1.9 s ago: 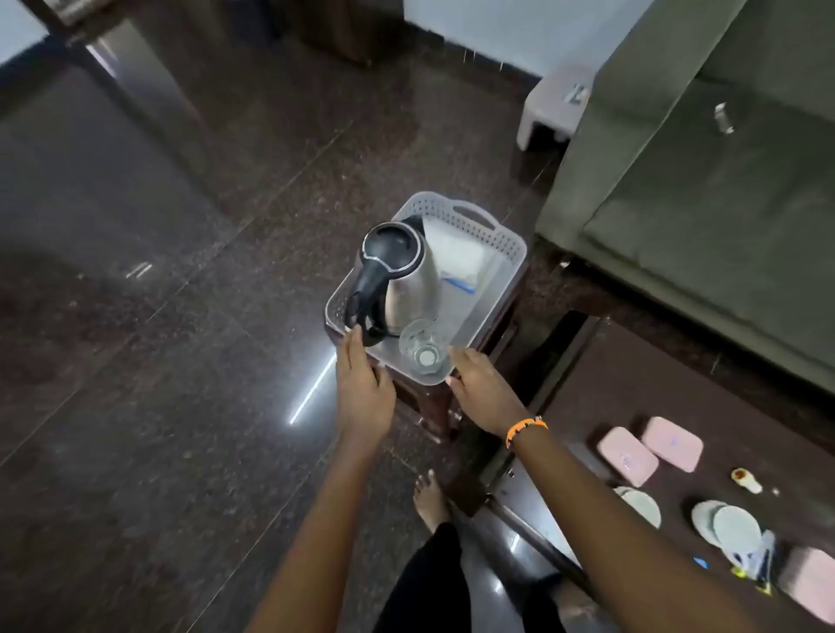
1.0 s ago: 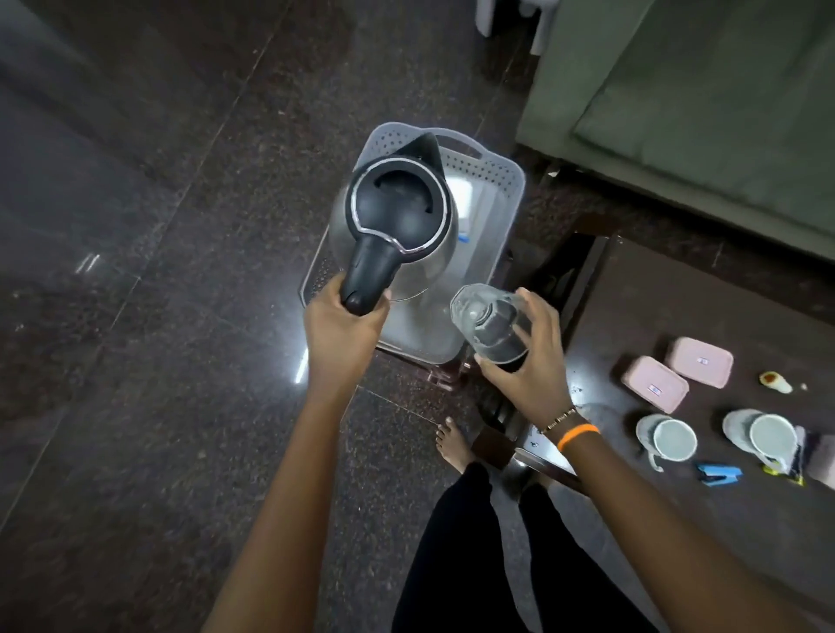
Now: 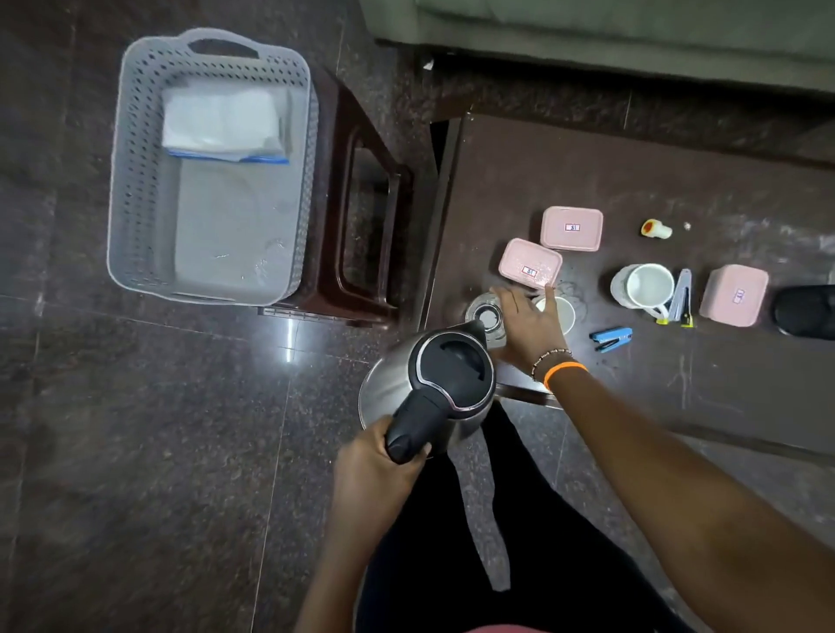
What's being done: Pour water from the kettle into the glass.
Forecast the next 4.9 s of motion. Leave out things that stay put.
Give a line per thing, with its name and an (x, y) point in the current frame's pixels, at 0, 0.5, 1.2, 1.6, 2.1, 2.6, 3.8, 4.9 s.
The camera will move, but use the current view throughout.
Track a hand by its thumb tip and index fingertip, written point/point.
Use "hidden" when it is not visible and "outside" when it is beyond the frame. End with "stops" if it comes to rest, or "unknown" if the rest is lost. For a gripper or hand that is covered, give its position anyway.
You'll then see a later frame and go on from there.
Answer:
steel kettle with black handle: (433, 385) (466, 399) (484, 384) (481, 385) (481, 389) stops
left hand: (427, 446)/(403, 458) (459, 421)/(436, 459) (478, 404)/(453, 441) (483, 410)/(456, 432) (486, 404)/(455, 429) (493, 392)/(464, 417) (500, 387)/(459, 408) (500, 380)/(468, 406)
right hand: (485, 349)/(496, 287) (519, 350)/(519, 294) (514, 339)/(514, 287) (511, 338)/(507, 285) (507, 336)/(506, 286) (512, 332)/(507, 286) stops

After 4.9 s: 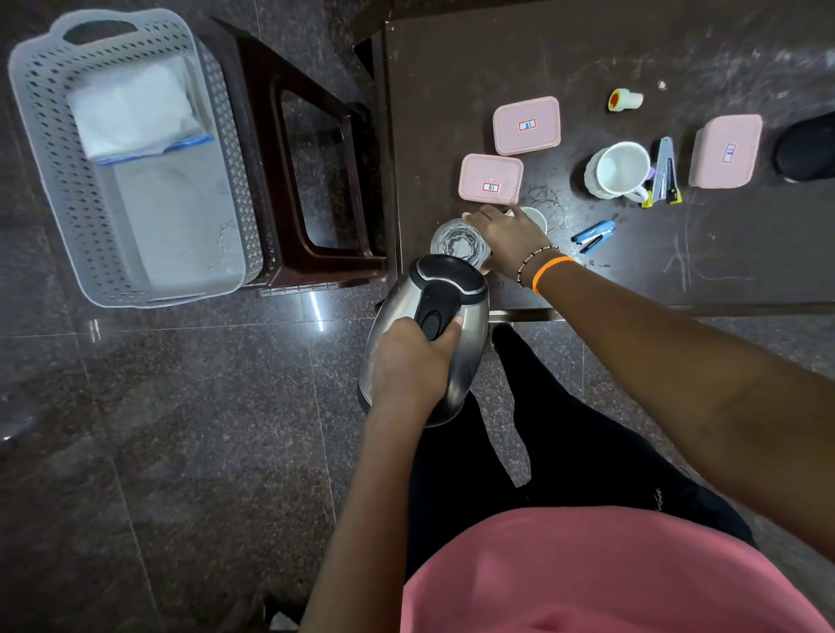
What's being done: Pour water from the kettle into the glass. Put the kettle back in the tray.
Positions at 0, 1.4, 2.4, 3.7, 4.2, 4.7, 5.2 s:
steel kettle with black handle: (429, 329) (429, 326) (429, 328) (435, 327) (432, 311) (315, 287) (95, 208)
left hand: (458, 311)/(434, 343) (459, 309)/(435, 343) (457, 315)/(434, 347) (454, 324)/(434, 359) (445, 373)/(413, 383) (278, 391)/(264, 380) (56, 292)/(17, 312)
right hand: (487, 263)/(469, 212) (484, 264)/(468, 218) (482, 259)/(468, 216) (484, 263)/(469, 214) (486, 263)/(477, 216) (385, 249)/(389, 235) (218, 203)/(231, 183)

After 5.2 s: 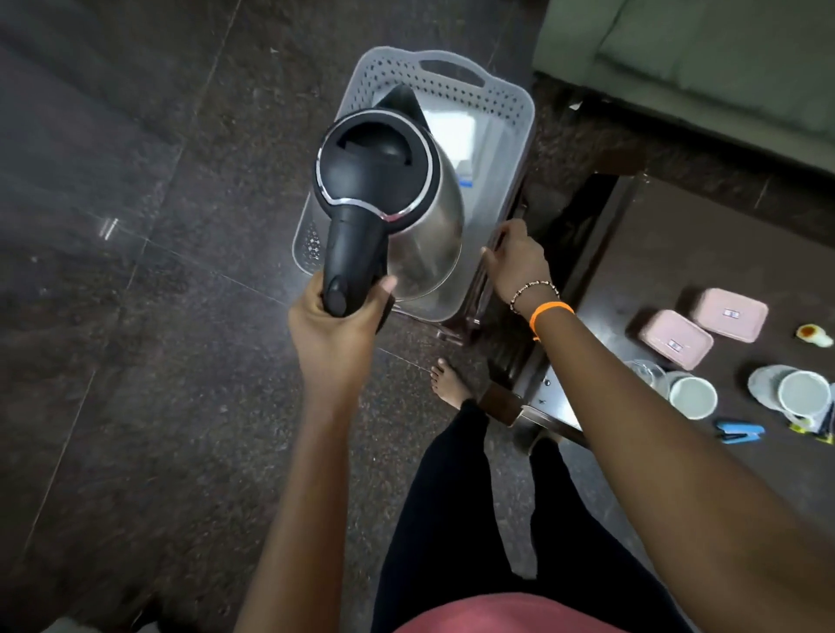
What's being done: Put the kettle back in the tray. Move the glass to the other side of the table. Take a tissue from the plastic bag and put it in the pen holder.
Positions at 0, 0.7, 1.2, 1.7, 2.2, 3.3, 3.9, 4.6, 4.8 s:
steel kettle with black handle: (390, 202) (372, 192) (365, 199) stops
clear drinking glass: (646, 376) (646, 376) (646, 376) (646, 376) (652, 385) outside stops
clear plastic bag with blue zip: (454, 146) (454, 146) (454, 146) (454, 146) (454, 146) (454, 146) (454, 146) (454, 146) (436, 133)
left hand: (392, 278)/(374, 285) (365, 243)/(351, 237) (371, 254)/(370, 241) (546, 367)/(558, 367) (620, 399)/(634, 403) (828, 390)/outside (697, 341)/(713, 329) (432, 266)/(443, 258) (432, 266)/(442, 259)
right hand: (483, 250)/(498, 238) (485, 253)/(494, 245) (483, 251)/(495, 244) (592, 399)/(622, 352) (646, 423)/(661, 362) outside (776, 321)/(754, 307) (455, 209)/(451, 199) (459, 199)/(451, 174)

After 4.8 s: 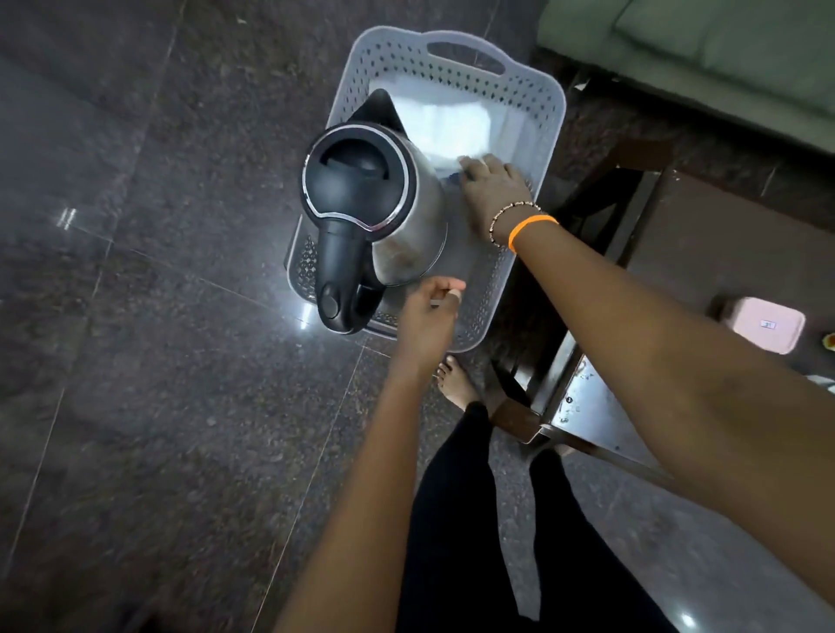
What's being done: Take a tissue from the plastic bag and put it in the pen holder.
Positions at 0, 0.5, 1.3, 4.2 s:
clear plastic bag with blue zip: (450, 131) (565, 176) outside outside
left hand: (453, 291)/(465, 284) (570, 221)/(535, 227) outside outside
right hand: (475, 207)/(464, 177) (594, 256)/(601, 224) outside outside

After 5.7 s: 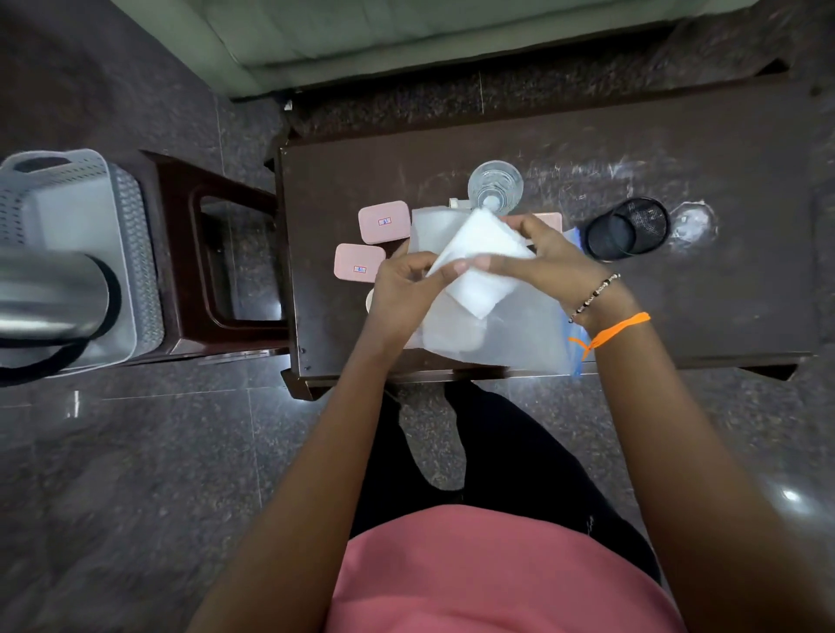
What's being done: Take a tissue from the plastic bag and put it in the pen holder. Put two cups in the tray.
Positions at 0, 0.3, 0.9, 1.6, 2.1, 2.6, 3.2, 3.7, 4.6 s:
clear plastic bag with blue zip: (496, 307) (502, 297) (524, 294) (537, 298) (538, 306) (511, 300) (472, 278) (573, 290) (607, 279)
white folded tissue: (483, 261) (539, 234) (643, 214) (629, 219) (632, 221) (551, 165) (544, 181) stops
black mesh pen holder: (628, 230) (628, 230) (628, 230) (628, 230) (626, 224) (553, 166) (549, 179) stops
left hand: (462, 264)/(453, 282) (489, 254)/(494, 262) (507, 268)/(514, 254) (517, 270)/(527, 260) (513, 276)/(525, 268) (481, 291)/(484, 274) (438, 291)/(419, 263) (486, 338)/(462, 307) (401, 337)/(389, 337)
right hand: (471, 257)/(481, 231) (535, 236)/(543, 222) (663, 231)/(653, 215) (640, 224)/(645, 214) (613, 233)/(660, 202) (548, 192)/(564, 130) (604, 192)/(639, 192) (597, 312)/(612, 296) (473, 279)/(478, 270)

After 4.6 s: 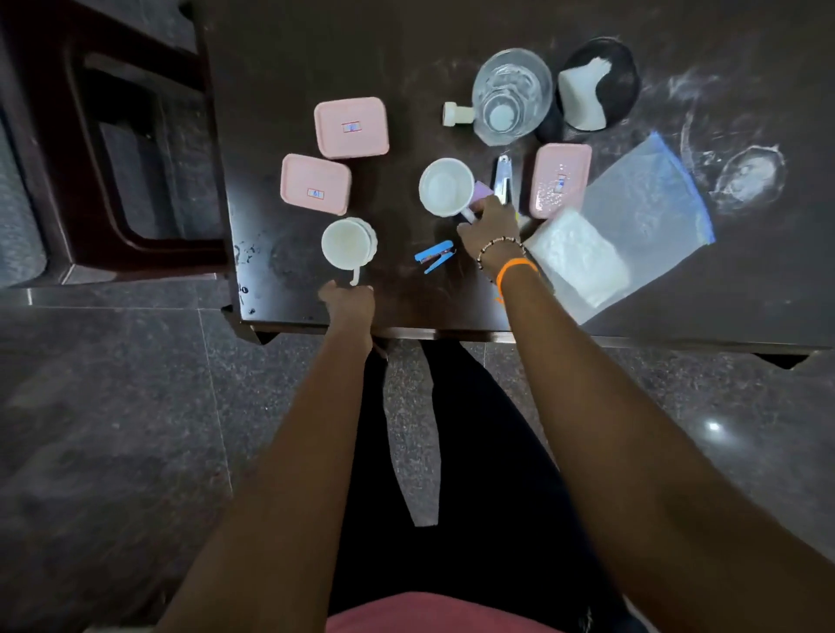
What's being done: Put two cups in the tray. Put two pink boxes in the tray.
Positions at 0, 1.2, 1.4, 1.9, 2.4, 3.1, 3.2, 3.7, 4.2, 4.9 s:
white cup: (348, 244) (11, 292) outside outside outside stops
white cup: (447, 188) outside outside outside outside stops
small pink lidded box: (316, 184) (316, 184) (316, 184) (316, 184) (316, 184) (316, 184) (316, 184) (244, 207) outside outside
small pink lidded box: (352, 128) (352, 128) (352, 128) (352, 128) (352, 128) (352, 128) (352, 128) (319, 159) (66, 134) outside
left hand: (366, 291)/(352, 287) (37, 342)/(51, 336) outside outside outside (278, 213)/(297, 218) (296, 207)/(311, 214) (231, 201)/(233, 200) outside outside
right hand: (466, 224)/(472, 211) (11, 235)/outside outside outside outside (382, 152)/(387, 147) (381, 153)/(378, 152) (344, 157)/(342, 155) (29, 146)/(78, 151) outside

